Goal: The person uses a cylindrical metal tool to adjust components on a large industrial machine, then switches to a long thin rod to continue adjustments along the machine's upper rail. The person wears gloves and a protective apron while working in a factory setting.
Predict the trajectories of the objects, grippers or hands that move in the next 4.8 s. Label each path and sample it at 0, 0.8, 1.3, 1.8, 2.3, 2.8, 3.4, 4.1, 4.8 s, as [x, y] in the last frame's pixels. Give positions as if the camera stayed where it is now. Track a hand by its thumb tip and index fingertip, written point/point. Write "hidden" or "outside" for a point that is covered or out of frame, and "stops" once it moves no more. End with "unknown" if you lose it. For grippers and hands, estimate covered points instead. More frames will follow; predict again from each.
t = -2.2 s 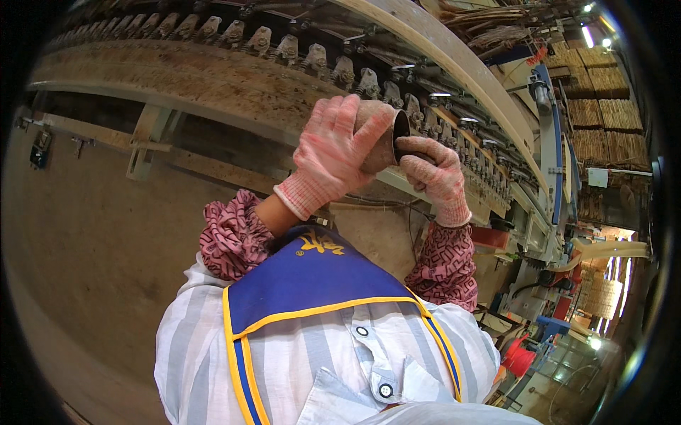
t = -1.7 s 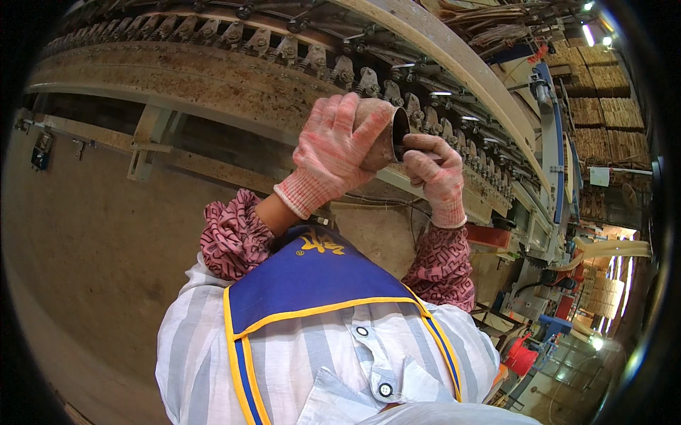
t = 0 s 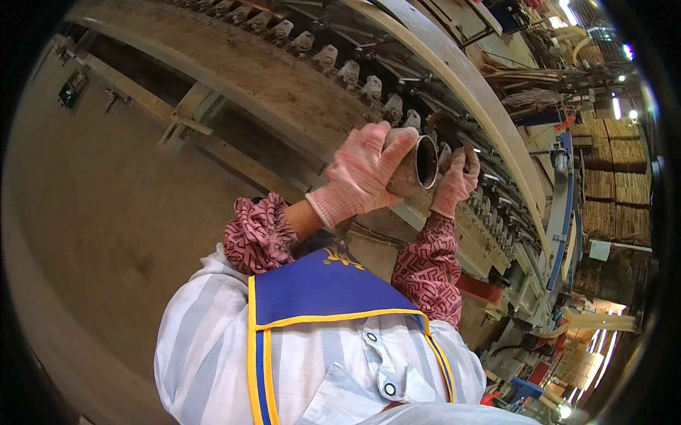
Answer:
cylindrical metal cup: [413, 163] [413, 162] [411, 164] [405, 160] [394, 158] [395, 155] [402, 162] stops
small wooden-handled brush: [446, 132] [444, 128] [442, 127] [444, 129] [441, 131] [441, 130] [461, 163] [441, 139] [443, 157]
left hand: [397, 196]/[414, 131] [395, 191]/[413, 134] [394, 198]/[412, 133] [385, 193]/[407, 125] [377, 190]/[391, 123] [379, 189]/[392, 123] [379, 193]/[402, 127] [380, 196]/[398, 124] [385, 196]/[404, 124]
right hand: [461, 150]/[467, 145] [461, 146]/[465, 141] [456, 139]/[460, 138] [451, 147]/[455, 144] [445, 143]/[451, 140] [445, 135]/[452, 133] [478, 193]/[478, 187] [454, 157]/[457, 152] [460, 178]/[460, 171]

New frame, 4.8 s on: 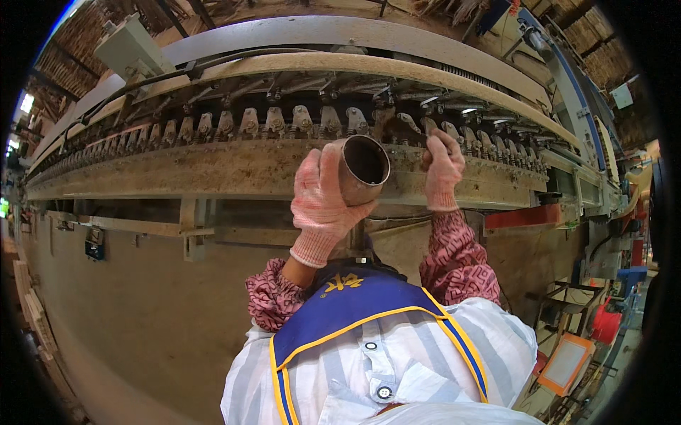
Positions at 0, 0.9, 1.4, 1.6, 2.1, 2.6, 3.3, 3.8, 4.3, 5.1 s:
cylindrical metal cup: [363, 169] [357, 172] [353, 178] [340, 183] [394, 252] [470, 276] [549, 262] [574, 241] [594, 232] [592, 201]
small wooden-handled brush: [405, 130] [382, 168] [378, 170] [364, 173] [393, 231] [453, 254] [532, 263] [559, 244] [581, 234] [572, 191]
left hand: [368, 205]/[330, 141] [366, 206]/[328, 144] [364, 208]/[325, 152] [355, 215]/[300, 158] [373, 286]/[356, 213] [430, 294]/[445, 234] [510, 274]/[533, 245] [553, 255]/[559, 240] [583, 234]/[581, 226] [582, 214]/[586, 200]
right hand: [434, 138]/[431, 131] [386, 166]/[384, 149] [381, 190]/[392, 157] [377, 211]/[393, 180] [379, 274]/[415, 234] [429, 278]/[467, 245] [523, 258]/[539, 267] [552, 240]/[561, 248] [572, 230]/[582, 238] [580, 210]/[587, 212]

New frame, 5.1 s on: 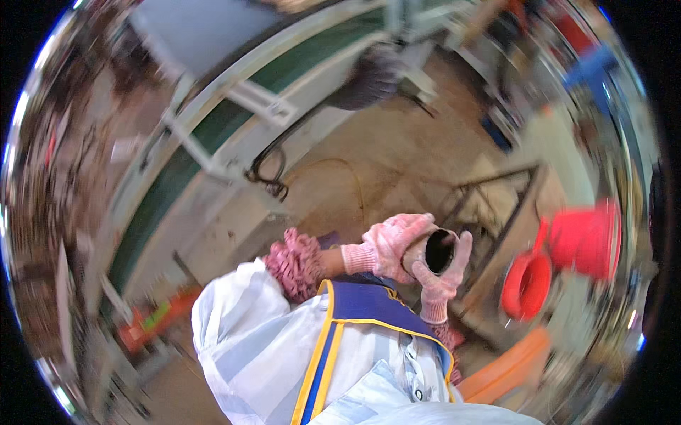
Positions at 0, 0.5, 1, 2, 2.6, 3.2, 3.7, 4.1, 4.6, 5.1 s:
cylindrical metal cup: [432, 254] [291, 200] [219, 218] [192, 233] stops
small wooden-handled brush: [306, 270] [291, 182] [218, 209] hidden hidden hidden hidden hidden hidden hidden
long thin flat metal rod: hidden hidden hidden [544, 228] [560, 243] [551, 289] [322, 269] [273, 308] [167, 347] [168, 417]
left hand: [422, 272]/[434, 220] [327, 212]/[261, 189] [239, 229]/[202, 219] [276, 210]/[263, 199] [323, 205]/[317, 191] [328, 227]/[335, 210] [302, 221]/[324, 230] [280, 298]/[296, 295] [195, 351]/[203, 343] [194, 414]/[194, 404]
right hand: [411, 266]/[464, 233] [369, 197]/[376, 142] [335, 220]/[340, 184] [495, 178]/[517, 174] [554, 241]/[557, 246] [539, 308]/[548, 300] [305, 265]/[307, 257] [294, 328]/[299, 317] [206, 363]/[204, 346] [201, 421]/[188, 411]

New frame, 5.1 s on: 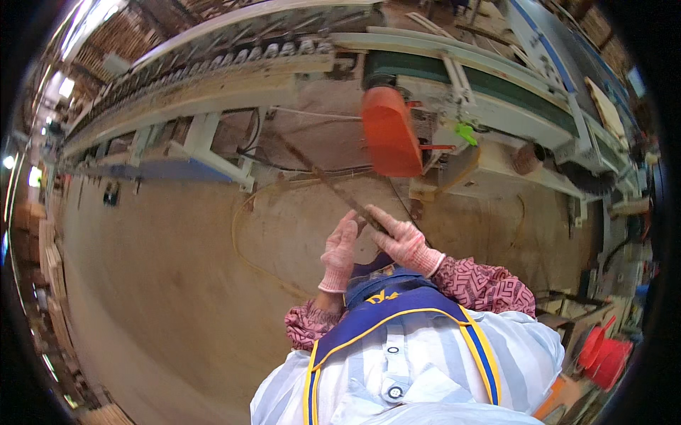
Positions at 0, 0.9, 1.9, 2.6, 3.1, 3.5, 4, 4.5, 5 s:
long thin flat metal rod: [328, 183] [214, 85] [172, 65] [159, 64] [153, 64] [171, 61] [166, 60] [171, 58] [172, 58]
left hand: [353, 224]/[358, 213] [249, 224]/[251, 213] [172, 140]/[182, 127] [181, 100]/[199, 100] [175, 95]/[191, 97] [200, 94]/[213, 92] [198, 95]/[210, 90] [203, 96]/[215, 94] [207, 95]/[220, 97]
right hand: [373, 237]/[372, 207] [269, 152]/[278, 121] [193, 111]/[211, 93] [170, 106]/[175, 104] [163, 110]/[176, 102] [178, 105]/[185, 101] [171, 103]/[177, 98] stops

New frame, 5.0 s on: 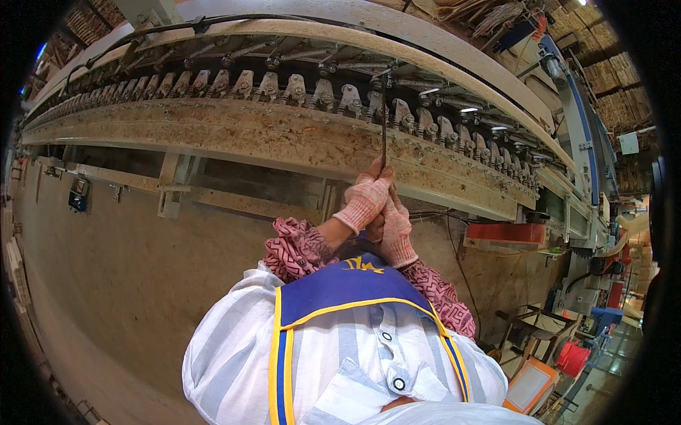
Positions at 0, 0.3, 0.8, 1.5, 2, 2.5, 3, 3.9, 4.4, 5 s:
right hand: [385, 189]/[381, 178] [385, 188]/[381, 176] [383, 186]/[378, 177] [381, 185]/[378, 176] [380, 193]/[380, 180] [365, 203]/[370, 183] stops

